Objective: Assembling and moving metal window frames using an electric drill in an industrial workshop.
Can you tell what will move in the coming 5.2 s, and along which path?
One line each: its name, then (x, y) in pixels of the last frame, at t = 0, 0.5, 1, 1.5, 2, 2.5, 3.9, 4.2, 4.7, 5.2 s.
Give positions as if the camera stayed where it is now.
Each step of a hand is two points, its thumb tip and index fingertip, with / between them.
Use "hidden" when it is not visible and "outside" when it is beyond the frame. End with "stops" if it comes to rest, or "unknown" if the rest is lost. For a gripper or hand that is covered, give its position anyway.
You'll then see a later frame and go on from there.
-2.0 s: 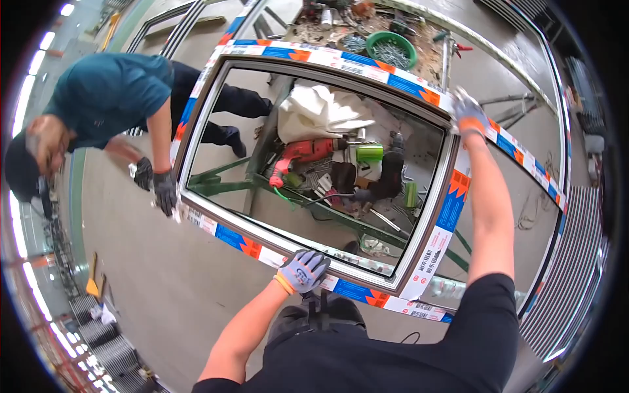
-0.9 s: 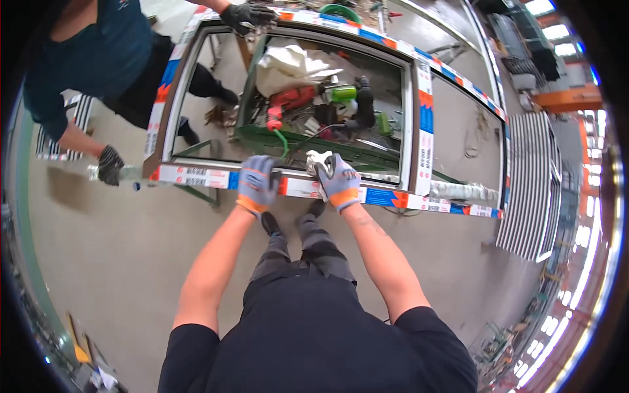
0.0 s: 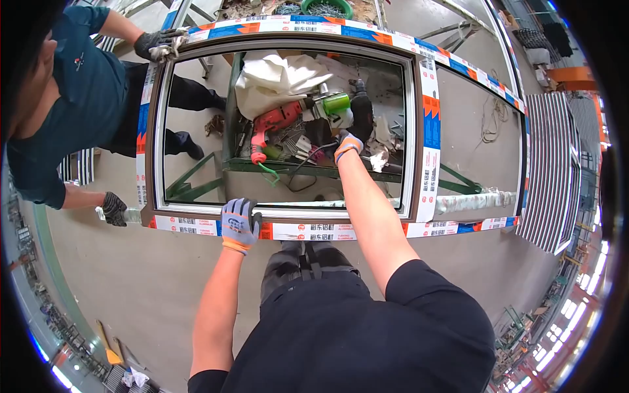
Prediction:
black electric drill: (361, 114) (349, 138) (301, 272) (298, 328) (326, 304) (304, 281) (309, 284) (308, 279) (310, 275) (313, 272)
left hand: (249, 222)/(246, 208) (247, 221)/(243, 208) (260, 289)/(279, 267) (295, 326)/(304, 315) (309, 228)/(308, 224) (306, 196)/(297, 189) (302, 196)/(293, 189) (303, 196)/(295, 190) (309, 203)/(299, 198) (307, 199)/(298, 190)
right hand: (327, 137)/(328, 144) (345, 167)/(348, 175) (302, 310)/(309, 303) (296, 362)/(306, 327) (327, 324)/(331, 306) (304, 304)/(317, 284) (308, 306)/(321, 285) (306, 302)/(322, 280) (309, 295)/(323, 276) (310, 293)/(322, 274)

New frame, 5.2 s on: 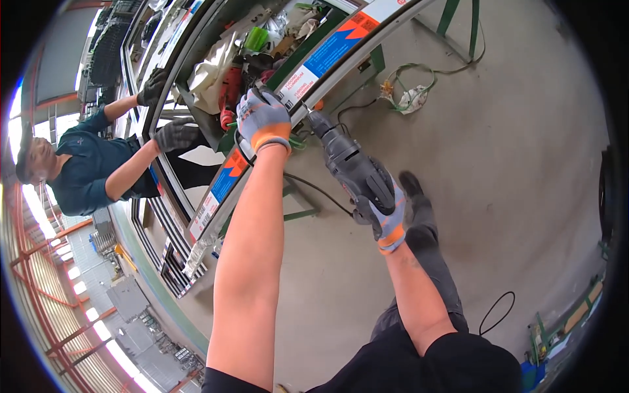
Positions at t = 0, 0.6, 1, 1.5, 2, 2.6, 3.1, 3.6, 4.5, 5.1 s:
black electric drill: (356, 170) (355, 172) (355, 171) (352, 170) (353, 169) (349, 169) (350, 166) (349, 165) (350, 161) (330, 250)
left hand: (264, 91)/(257, 95) (262, 99)/(254, 101) (260, 99)/(253, 100) (257, 99)/(253, 99) (259, 98)/(257, 102) (260, 100)/(258, 103) (261, 99)/(259, 102) (263, 98)/(259, 102) (267, 98)/(263, 99) (196, 204)/(193, 201)
right hand: (360, 199)/(369, 165) (359, 203)/(373, 166) (359, 201)/(374, 162) (357, 202)/(372, 161) (358, 204)/(372, 161) (357, 201)/(370, 156) (358, 200)/(366, 158) (357, 201)/(365, 158) (361, 195)/(372, 156) (329, 285)/(350, 250)

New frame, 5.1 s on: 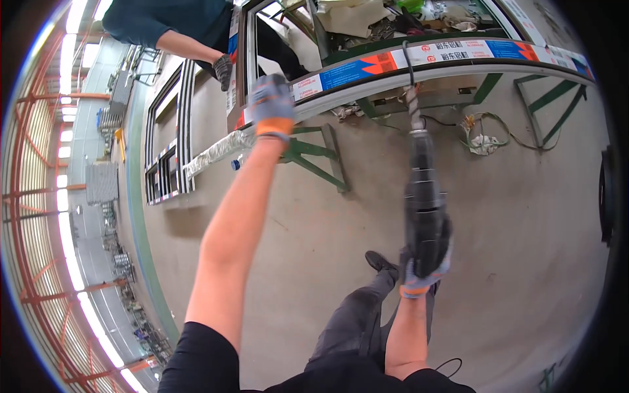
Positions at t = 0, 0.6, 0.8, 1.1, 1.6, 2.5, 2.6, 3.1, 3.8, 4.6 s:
black electric drill: (426, 208) (317, 188) (316, 189) (313, 188) (309, 185) (299, 172) (299, 174) (299, 175) (297, 174) (297, 171)
left hand: (283, 82)/(280, 78) (261, 90)/(262, 89) (260, 92)/(263, 91) (260, 91)/(264, 91) (260, 91)/(264, 91) (260, 99)/(264, 96) stops
right hand: (406, 248)/(443, 220) (308, 219)/(334, 188) (307, 221)/(332, 191) (305, 220)/(331, 190) (299, 216)/(327, 187) (296, 197)/(311, 179) (294, 197)/(307, 182) (295, 204)/(313, 178) (297, 197)/(309, 180) (295, 192)/(304, 178)

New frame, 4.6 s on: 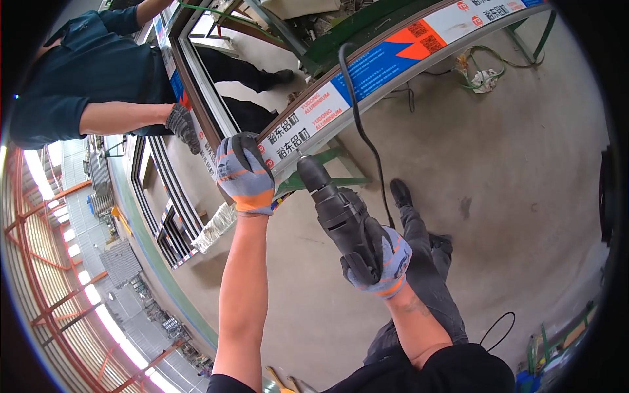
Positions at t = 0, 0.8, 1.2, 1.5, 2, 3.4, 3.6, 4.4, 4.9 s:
black electric drill: (346, 222) (343, 224) (342, 227) (336, 224) (370, 268) hidden hidden outside outside
right hand: (354, 248)/(361, 230) (352, 250)/(360, 234) (352, 253)/(363, 223) (351, 246)/(359, 228) (380, 275)/(386, 255) unknown

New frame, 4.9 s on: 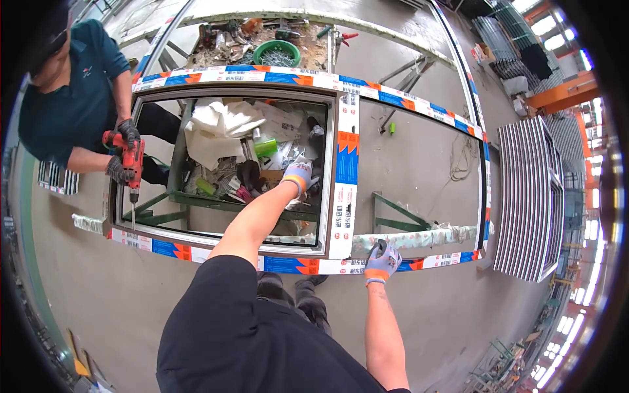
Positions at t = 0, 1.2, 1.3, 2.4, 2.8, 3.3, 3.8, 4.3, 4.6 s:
black electric drill: (316, 147) (313, 160) stops
left hand: (318, 180)/(308, 169) (275, 342)/(276, 345) (275, 343)/(278, 344) (279, 354)/(281, 354) (281, 352)/(284, 353) (280, 349)/(282, 348) stops
right hand: (377, 246)/(383, 242) (364, 227)/(368, 226) (368, 225)/(372, 225) stops

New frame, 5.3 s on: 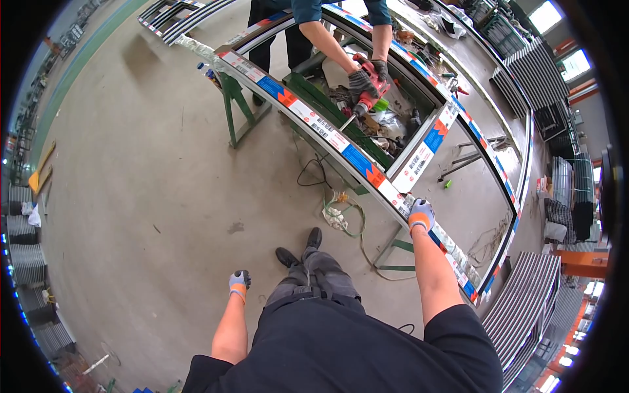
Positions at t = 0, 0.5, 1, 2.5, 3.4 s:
left hand: (246, 270)/(247, 271) (248, 270)/(248, 271) (247, 270)/(249, 270) (241, 271)/(242, 271) (235, 258)/(236, 259)
right hand: (420, 198)/(419, 206) (420, 199)/(419, 206) (420, 199)/(419, 206) (418, 199)/(418, 205) (390, 222)/(406, 207)

